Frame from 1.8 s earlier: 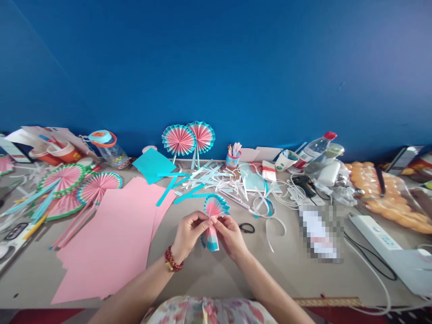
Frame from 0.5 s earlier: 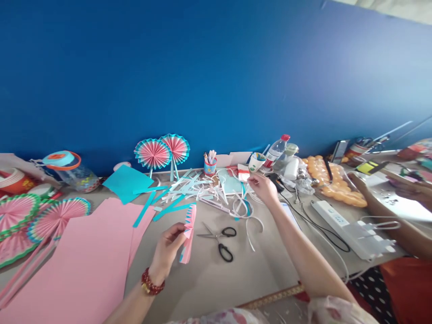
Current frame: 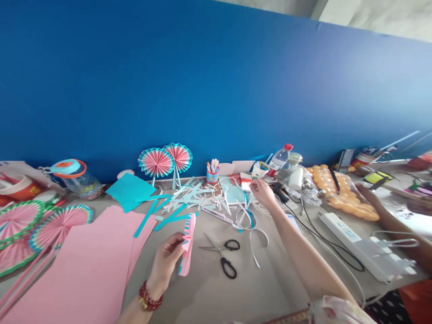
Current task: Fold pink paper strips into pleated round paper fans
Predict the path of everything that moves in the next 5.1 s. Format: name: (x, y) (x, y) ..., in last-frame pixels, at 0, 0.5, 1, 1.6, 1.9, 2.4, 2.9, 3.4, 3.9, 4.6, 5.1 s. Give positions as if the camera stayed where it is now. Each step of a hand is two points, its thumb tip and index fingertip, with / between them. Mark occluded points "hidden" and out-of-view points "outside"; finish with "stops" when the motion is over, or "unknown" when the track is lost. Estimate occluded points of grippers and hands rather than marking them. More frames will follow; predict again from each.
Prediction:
pink pleated paper fan with teal edge: (188, 243) (185, 241) (185, 242) (185, 242) (183, 243) (188, 247) (190, 245) (189, 240) (197, 248) (210, 261) (179, 224)
white card wound with red thread: (246, 182) (246, 182) (246, 182) (247, 186) (252, 200) (254, 200) (254, 200) (255, 206) stops
right hand: (252, 186)/(252, 187) (270, 189)/(271, 191) (244, 199)/(243, 201) (252, 199)/(252, 198) (209, 260)/(209, 264) (206, 244)/(204, 247) (211, 243)/(210, 243) (212, 240)/(216, 244) (212, 245)/(214, 252) (201, 224)/(202, 226) (200, 237)/(200, 241)

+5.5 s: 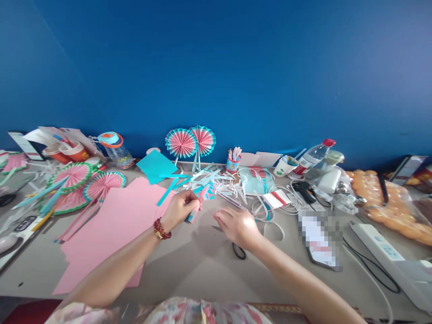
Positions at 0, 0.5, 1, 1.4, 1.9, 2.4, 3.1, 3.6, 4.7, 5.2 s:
pink pleated paper fan with teal edge: (200, 200) (204, 199) (216, 220) (227, 237) (201, 197) (200, 201) (205, 201) (217, 229) (201, 213) (202, 218)
white card wound with red thread: (277, 199) (277, 199) (272, 202) (265, 201) stops
left hand: (198, 202)/(198, 205) (197, 204)/(197, 207) (203, 217)/(202, 223) (213, 230)/(213, 236) (201, 199)/(202, 201) (199, 200)/(198, 202) (198, 206)/(199, 209) (208, 226)/(207, 230) (202, 214)/(201, 213) (202, 218)/(200, 218)
right hand: (219, 217)/(217, 220) (219, 219)/(218, 222) (219, 211)/(219, 213) (216, 210)/(216, 210) (215, 208)/(215, 210) (215, 209)/(216, 212) (220, 216)/(217, 217) (216, 212)/(217, 211) (215, 222)/(209, 219) (209, 225)/(206, 222)

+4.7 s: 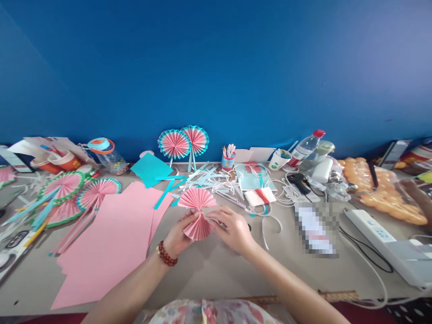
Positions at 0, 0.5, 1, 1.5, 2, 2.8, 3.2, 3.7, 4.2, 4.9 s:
pink pleated paper fan with teal edge: (198, 212) (199, 217) (201, 221) (202, 234) (199, 239) (201, 236) (201, 243) (201, 243) (201, 242) (199, 239)
left hand: (199, 214)/(198, 213) (199, 218)/(198, 218) (202, 221)/(202, 222) (203, 228)/(204, 233) (192, 233)/(199, 226) (197, 233)/(200, 234) (202, 236)/(204, 237) (203, 234)/(203, 239) (203, 233)/(199, 240) (204, 231)/(201, 238)
right hand: (213, 221)/(206, 218) (207, 224)/(204, 221) (208, 224)/(208, 227) (209, 225)/(209, 228) (203, 230)/(201, 233) (207, 228)/(203, 228) (210, 225)/(205, 228) (214, 231)/(207, 234) (206, 215)/(202, 213) (211, 232)/(210, 233)

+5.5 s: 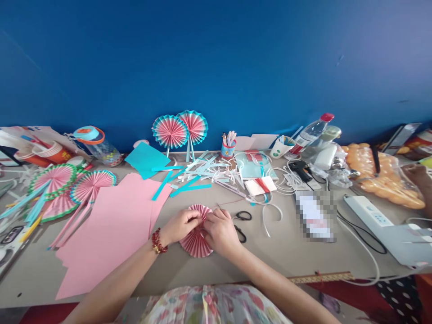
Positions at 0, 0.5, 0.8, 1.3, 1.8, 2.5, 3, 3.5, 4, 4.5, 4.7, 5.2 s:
right hand: (203, 232)/(204, 231) (243, 238)/(244, 244) unknown

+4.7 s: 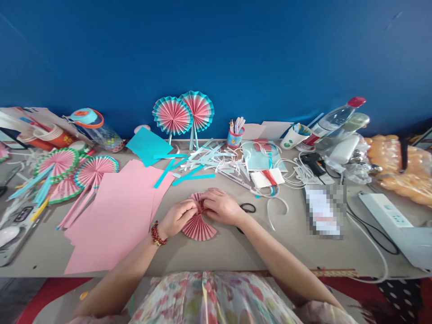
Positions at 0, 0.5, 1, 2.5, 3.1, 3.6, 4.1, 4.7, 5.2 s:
left hand: (196, 208)/(196, 216) (195, 207)/(198, 214) (196, 207)/(198, 215) (199, 207)/(199, 212) (201, 207)/(201, 212) (203, 208)/(196, 216) (204, 212)/(203, 215) (203, 214)/(202, 217) (201, 215)/(202, 216)
right hand: (205, 210)/(204, 211) (203, 211)/(203, 211) (206, 207)/(206, 208) (207, 214)/(206, 215) (210, 211)/(205, 207) (208, 215)/(207, 216) (209, 211)/(208, 213) (208, 218)/(207, 220) (209, 215)/(207, 215)

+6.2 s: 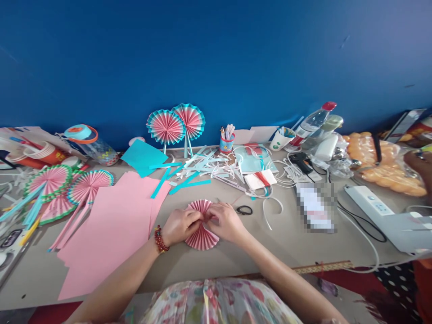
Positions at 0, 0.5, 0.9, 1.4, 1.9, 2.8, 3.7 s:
left hand: (199, 221)/(201, 223) (200, 220)/(201, 222) (198, 219)/(202, 217) (198, 219)/(201, 221) (190, 220)/(194, 224) (194, 224)/(194, 229) (195, 214)/(196, 220)
right hand: (210, 221)/(209, 221) (209, 222)/(209, 223) (210, 223)/(209, 223) (212, 223)/(212, 224) (217, 225)/(216, 226) (216, 229)/(215, 230) (210, 227)/(208, 229)

